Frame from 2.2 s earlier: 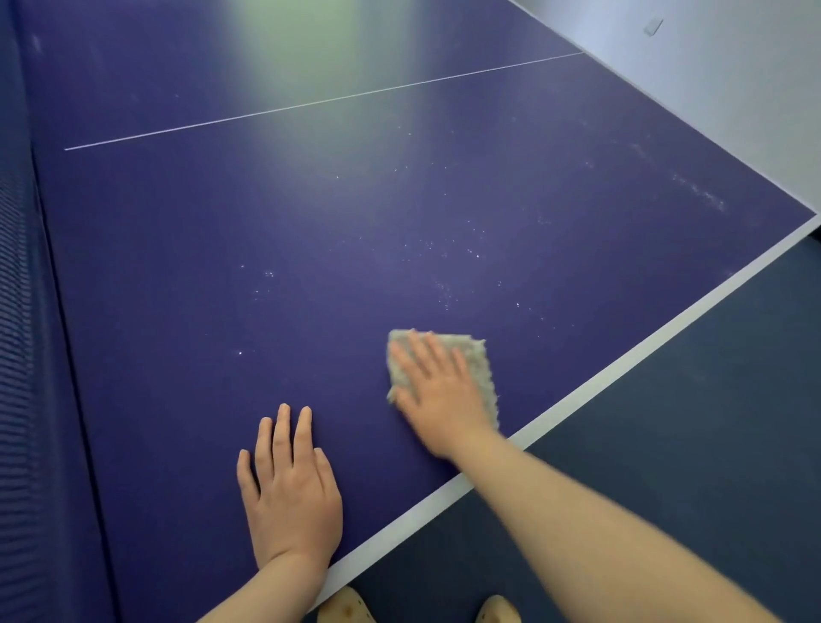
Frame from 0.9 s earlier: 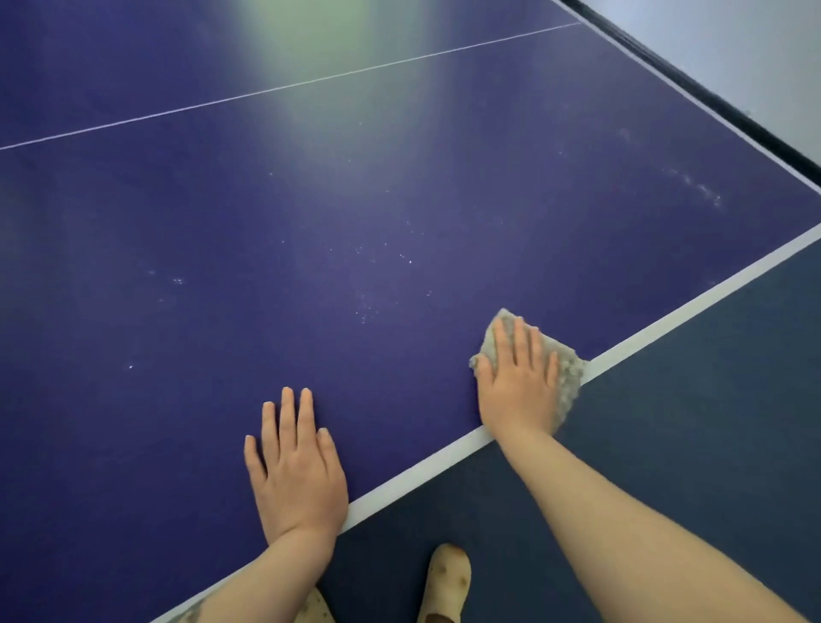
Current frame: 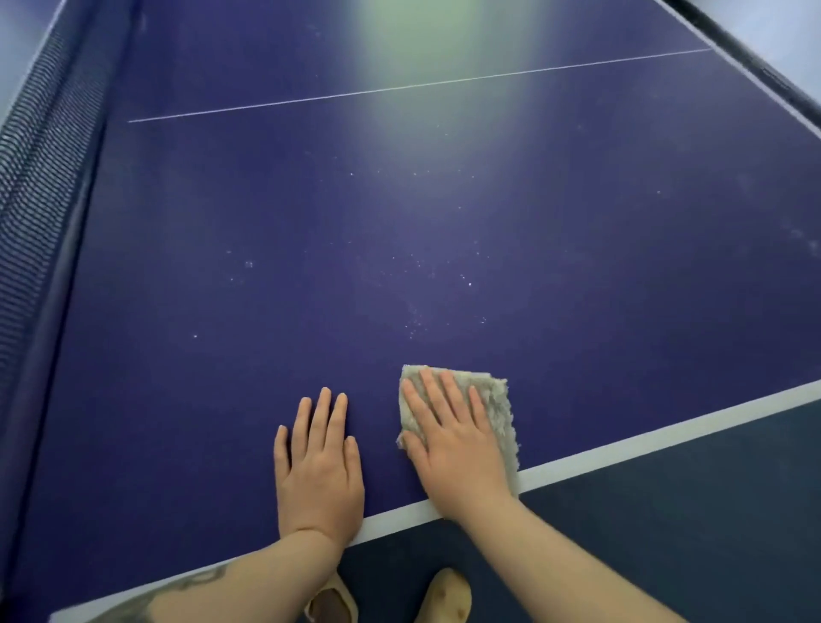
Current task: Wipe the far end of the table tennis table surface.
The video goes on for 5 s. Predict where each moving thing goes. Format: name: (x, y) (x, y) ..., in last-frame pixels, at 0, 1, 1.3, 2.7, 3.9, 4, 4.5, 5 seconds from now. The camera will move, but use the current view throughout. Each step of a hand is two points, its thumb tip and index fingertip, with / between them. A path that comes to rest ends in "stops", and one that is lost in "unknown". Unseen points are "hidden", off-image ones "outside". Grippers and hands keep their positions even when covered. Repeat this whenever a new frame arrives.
grey cleaning cloth: (457, 421) (273, 434) (234, 346) (229, 374) (441, 402) (529, 443) (528, 439) (501, 373)
left hand: (346, 439)/(334, 400) (112, 395)/(110, 363) (118, 399)/(116, 369) (121, 399)/(114, 370) (304, 349)/(287, 313) (307, 351)/(288, 315) stops
right hand: (409, 427)/(413, 376) (224, 452)/(238, 398) (190, 357)/(204, 314) (179, 386)/(197, 345) (399, 391)/(417, 350) (487, 411)/(526, 382) (483, 409)/(526, 381) (463, 350)/(490, 316)

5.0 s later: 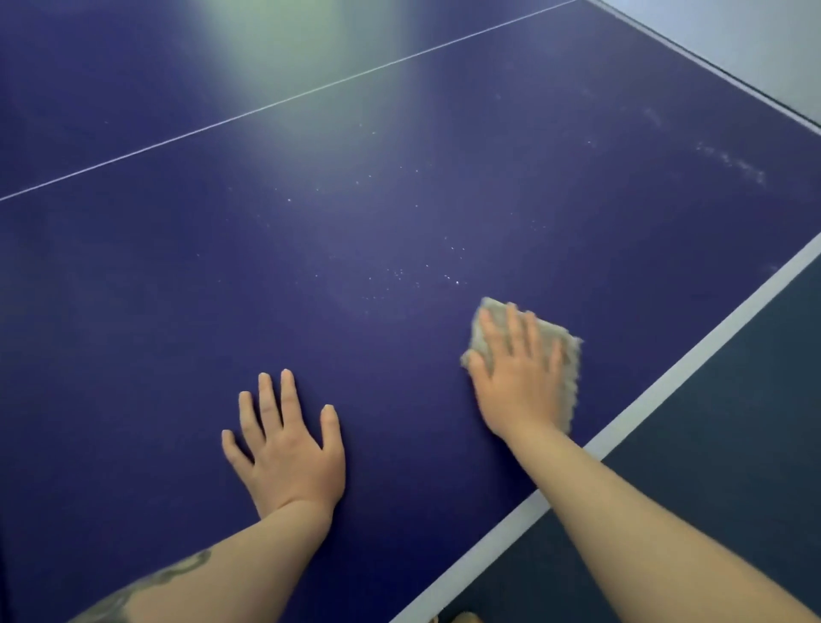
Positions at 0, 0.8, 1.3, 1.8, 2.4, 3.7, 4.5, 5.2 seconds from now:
grey cleaning cloth: (523, 360) (443, 416) (463, 383) (557, 365) (567, 393) (423, 304) (284, 369) (262, 258)
left hand: (323, 408)/(279, 373) (321, 409)/(283, 379) (303, 355)/(281, 323) (300, 350)/(277, 324) (304, 344)/(279, 321) (205, 359)/(171, 334) (161, 350)/(128, 321) (163, 353)/(135, 330)
right hand: (478, 349)/(492, 306) (397, 426)/(396, 374) (417, 382)/(428, 337) (517, 346)/(540, 314) (518, 375)/(538, 341) (385, 313)/(391, 271) (242, 403)/(224, 358) (227, 272)/(220, 241)

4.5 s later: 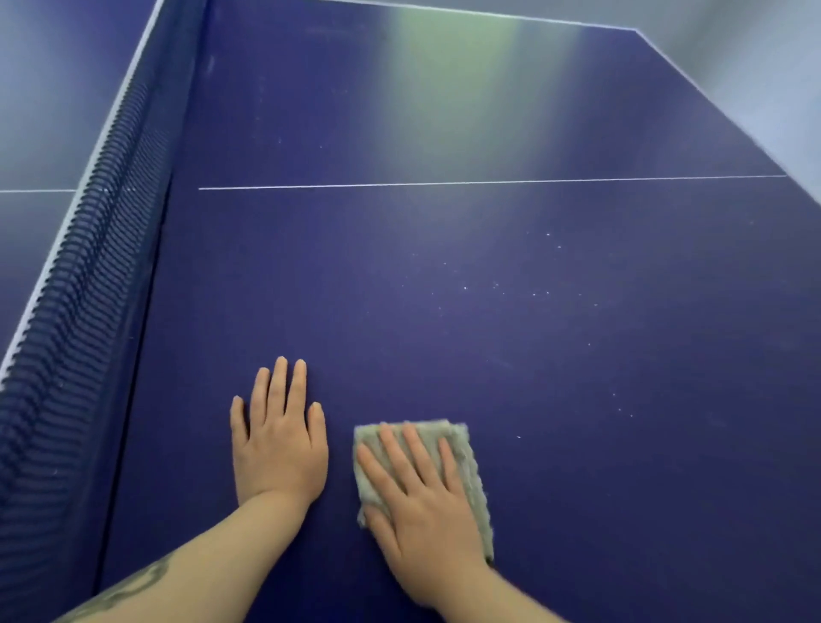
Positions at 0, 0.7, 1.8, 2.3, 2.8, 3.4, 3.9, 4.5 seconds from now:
grey cleaning cloth: (421, 483) (430, 347) (425, 277) (371, 258) (362, 245) (471, 279) (592, 367) (763, 560)
left hand: (308, 405)/(290, 362) (309, 409)/(288, 370) (317, 336)/(280, 315) (302, 333)/(281, 310) (300, 337)/(277, 313) (376, 320)/(362, 285) (446, 346)/(432, 311) (525, 434)/(530, 391)
right hand: (368, 503)/(365, 442) (393, 349)/(394, 311) (389, 287)/(381, 253) (341, 269)/(329, 240) (328, 247)/(320, 219) (437, 272)/(440, 240) (558, 349)/(577, 319) (722, 517)/(758, 490)

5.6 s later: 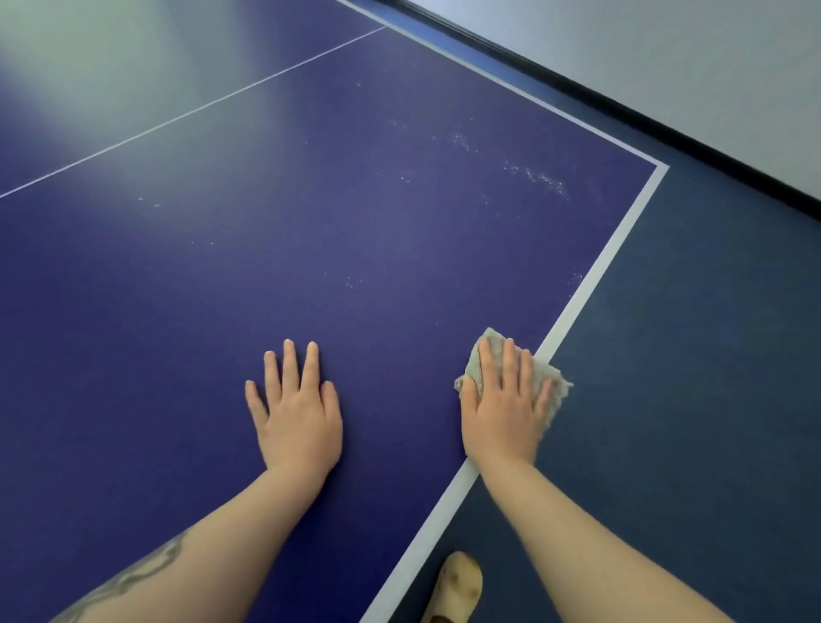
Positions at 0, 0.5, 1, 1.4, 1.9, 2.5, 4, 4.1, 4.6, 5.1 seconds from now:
grey cleaning cloth: (511, 387) (526, 333) (517, 304) (443, 358) (465, 363) (353, 359) (494, 322) (405, 341) (350, 307) (329, 269)
left hand: (318, 381)/(299, 341) (327, 365)/(305, 331) (327, 367)/(305, 332) (329, 368)/(307, 335) (331, 367)/(307, 333) (265, 339)/(251, 307) (264, 314)/(238, 285) (215, 312)/(186, 284) (191, 307)/(158, 279) (189, 303)/(151, 286)
right hand: (472, 375)/(493, 338) (492, 323)/(505, 290) (478, 300)/(489, 265) (404, 370)/(393, 328) (422, 364)/(427, 323) (311, 383)/(299, 344) (454, 317)/(471, 284) (363, 352)/(363, 313) (310, 330)/(306, 290) (293, 292)/(284, 260)

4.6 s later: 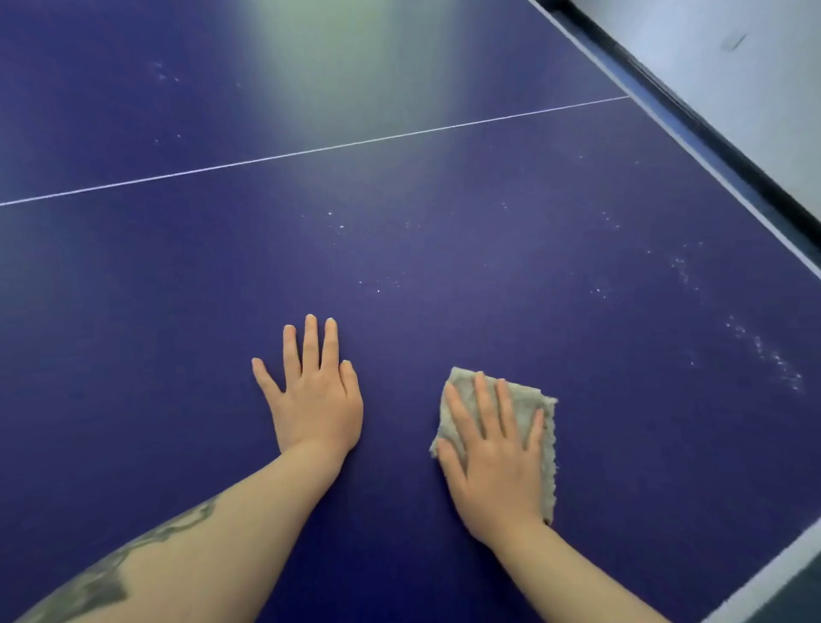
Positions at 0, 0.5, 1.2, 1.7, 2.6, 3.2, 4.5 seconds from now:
grey cleaning cloth: (496, 435) (489, 377) (366, 304) (355, 286) (374, 272) (294, 232) (437, 263)
left hand: (338, 360)/(320, 316) (339, 357)/(311, 320) (285, 295)/(256, 259) (282, 293)/(254, 263) (287, 302)/(258, 282) (216, 263)/(176, 226) (367, 278)/(332, 249)
right hand: (443, 440)/(453, 386) (441, 386)/(442, 340) (327, 327)/(309, 292) (318, 303)/(298, 281) (338, 284)/(329, 257) (257, 248)/(239, 222) (403, 261)/(398, 231)

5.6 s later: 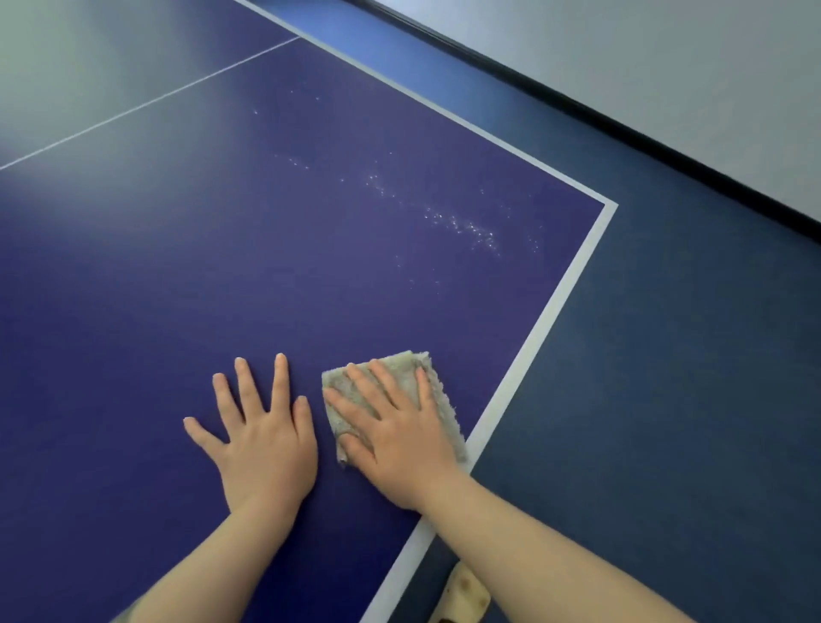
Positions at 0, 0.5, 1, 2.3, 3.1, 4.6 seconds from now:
grey cleaning cloth: (391, 412) (431, 385) (436, 374) (491, 288) (534, 289) (588, 217)
left hand: (296, 401)/(272, 357) (342, 382)/(305, 352) (356, 377)/(307, 352) (396, 349)/(373, 319) (436, 290)/(388, 278) (476, 265)/(432, 266)
right hand: (346, 432)/(334, 388) (389, 397)/(377, 357) (395, 389)/(376, 351) (462, 294)/(445, 263) (508, 301)/(493, 271) (564, 227)/(551, 204)

